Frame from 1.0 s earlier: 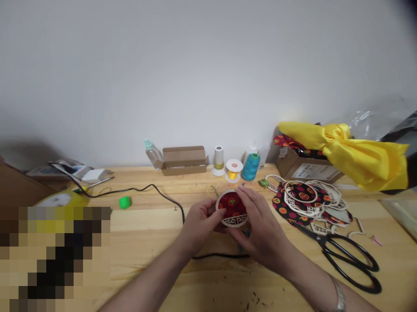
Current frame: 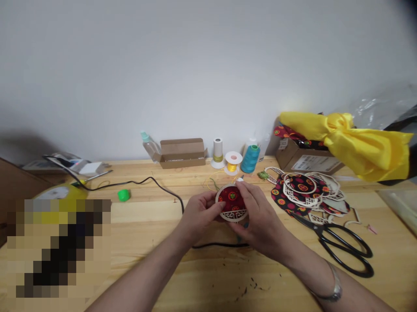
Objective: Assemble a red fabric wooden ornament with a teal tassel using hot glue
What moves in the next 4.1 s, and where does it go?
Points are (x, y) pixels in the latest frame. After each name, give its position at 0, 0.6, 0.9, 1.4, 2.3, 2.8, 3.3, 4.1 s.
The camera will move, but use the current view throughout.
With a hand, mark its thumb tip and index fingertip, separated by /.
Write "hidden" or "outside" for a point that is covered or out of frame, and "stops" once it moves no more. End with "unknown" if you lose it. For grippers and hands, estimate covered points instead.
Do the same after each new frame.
round red fabric wooden ornament with teal tassel: (232, 203) (236, 204) (238, 206) (238, 206) (239, 208) stops
right hand: (233, 215)/(235, 182) (243, 195)/(238, 189) (245, 198)/(240, 193) (244, 198)/(242, 196) (243, 194)/(244, 200) (242, 194)/(245, 200) (244, 192)/(245, 199) (247, 191)/(245, 199)

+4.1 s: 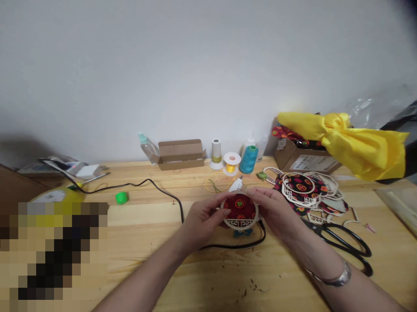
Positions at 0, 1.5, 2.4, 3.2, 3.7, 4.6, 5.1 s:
round red fabric wooden ornament with teal tassel: (240, 211) (238, 211) (235, 210) (236, 212) (225, 227) (218, 222) (222, 222)
thin olive-gold cord loop: (213, 185) (213, 185) (213, 185) (213, 185) (213, 185) (211, 183) (234, 175)
left hand: (230, 211)/(236, 195) (234, 211)/(233, 204) (233, 214)/(237, 196) (235, 214)/(237, 197) (223, 228)/(225, 212) (215, 223)/(221, 208) (215, 224)/(223, 210)
right hand: (246, 192)/(243, 201) (242, 196)/(243, 202) (242, 200)/(244, 204) (242, 196)/(241, 202) (250, 195)/(248, 198) (209, 182)/(212, 181) (243, 181)/(248, 184)

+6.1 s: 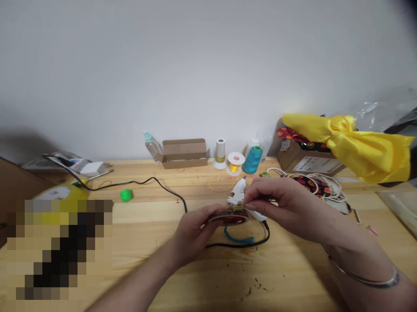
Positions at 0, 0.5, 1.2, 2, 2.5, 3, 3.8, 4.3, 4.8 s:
thin olive-gold cord loop: (238, 207) (239, 208) (238, 206) (232, 204) (230, 204) stops
left hand: (221, 221)/(235, 210) (221, 220)/(234, 210) (220, 220)/(229, 208) (219, 219)/(227, 205) (218, 218)/(228, 205) (218, 217)/(226, 202) (216, 218)/(224, 200) (218, 219)/(228, 201) (218, 218)/(229, 202)
right hand: (250, 203)/(247, 212) (250, 200)/(251, 211) (250, 198)/(245, 207) (245, 201)/(237, 208) (242, 204)/(232, 208) (242, 206)/(234, 213) (243, 208)/(233, 216) (242, 205)/(234, 206) (245, 202)/(237, 207)

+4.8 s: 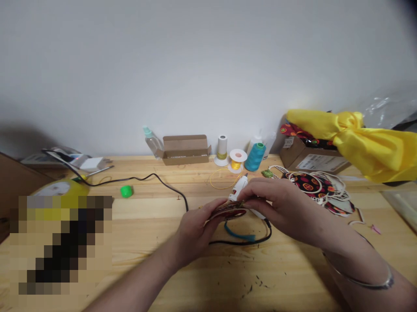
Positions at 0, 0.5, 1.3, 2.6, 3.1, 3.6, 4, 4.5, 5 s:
round red fabric wooden ornament with teal tassel: (228, 210) (226, 208) (228, 212) (229, 212) (227, 210) (228, 211) (233, 220) (234, 223) (229, 214)
thin olive-gold cord loop: (233, 203) (233, 202) (232, 207) (236, 201) (243, 190) (235, 195) (244, 204) (236, 201) (239, 197)
left hand: (220, 216)/(232, 200) (218, 215)/(223, 195) (219, 218)/(228, 197) (223, 217)/(232, 202) (222, 214)/(226, 198) (224, 216)/(228, 199) (227, 222)/(234, 204) (228, 226)/(233, 201) (224, 216)/(228, 197)
right hand: (248, 200)/(240, 205) (246, 203)/(240, 211) (250, 205)/(238, 214) (245, 206)/(234, 189) (255, 181)/(250, 185) (246, 214)/(233, 200) (252, 208)/(245, 207) (241, 198)/(239, 202) (245, 194)/(244, 198)

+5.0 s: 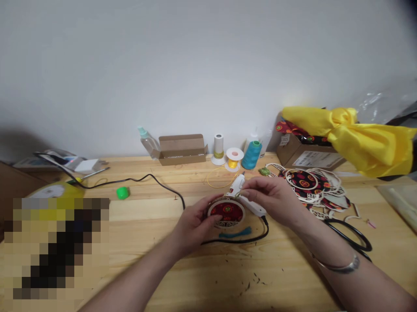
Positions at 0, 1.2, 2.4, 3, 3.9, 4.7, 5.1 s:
round red fabric wooden ornament with teal tassel: (225, 212) (219, 203) stops
thin olive-gold cord loop: (235, 195) (233, 197) (230, 195) (230, 196) (231, 200) (241, 195) (244, 186)
left hand: (221, 215)/(224, 196) (211, 207)/(214, 189) (212, 214)/(214, 203) stops
right hand: (240, 193)/(240, 196) (236, 200)/(234, 198) (236, 201)/(231, 196) (236, 201)/(231, 200) (235, 203)/(232, 205) (244, 190)/(240, 195) (251, 186)/(242, 182)

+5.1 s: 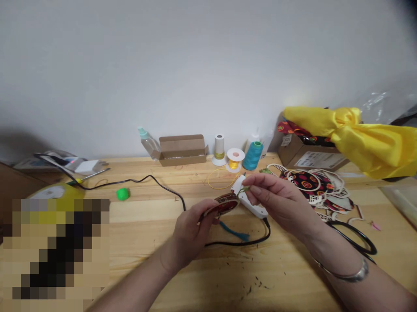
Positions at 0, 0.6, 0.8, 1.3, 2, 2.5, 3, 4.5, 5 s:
round red fabric wooden ornament with teal tassel: (220, 205) (223, 205) (223, 205) (224, 206) (225, 206) (226, 207) (229, 208) stops
thin olive-gold cord loop: (245, 188) (242, 191) (240, 185) (234, 191) (232, 198) (235, 201) (238, 203) (234, 204) (234, 205)
left hand: (211, 216)/(214, 203) (213, 215)/(220, 204) (213, 216)/(221, 205) (213, 218)/(221, 206) (213, 217)/(221, 206) (214, 218)/(223, 207) (215, 217)/(227, 211) stops
right hand: (252, 188)/(244, 184) (252, 193)/(251, 192) (250, 194)/(248, 193) (245, 197)/(237, 190) (245, 196)/(237, 200) (251, 195)/(243, 204) (252, 196)/(244, 201) (251, 200)/(236, 205) (251, 196)/(236, 183)

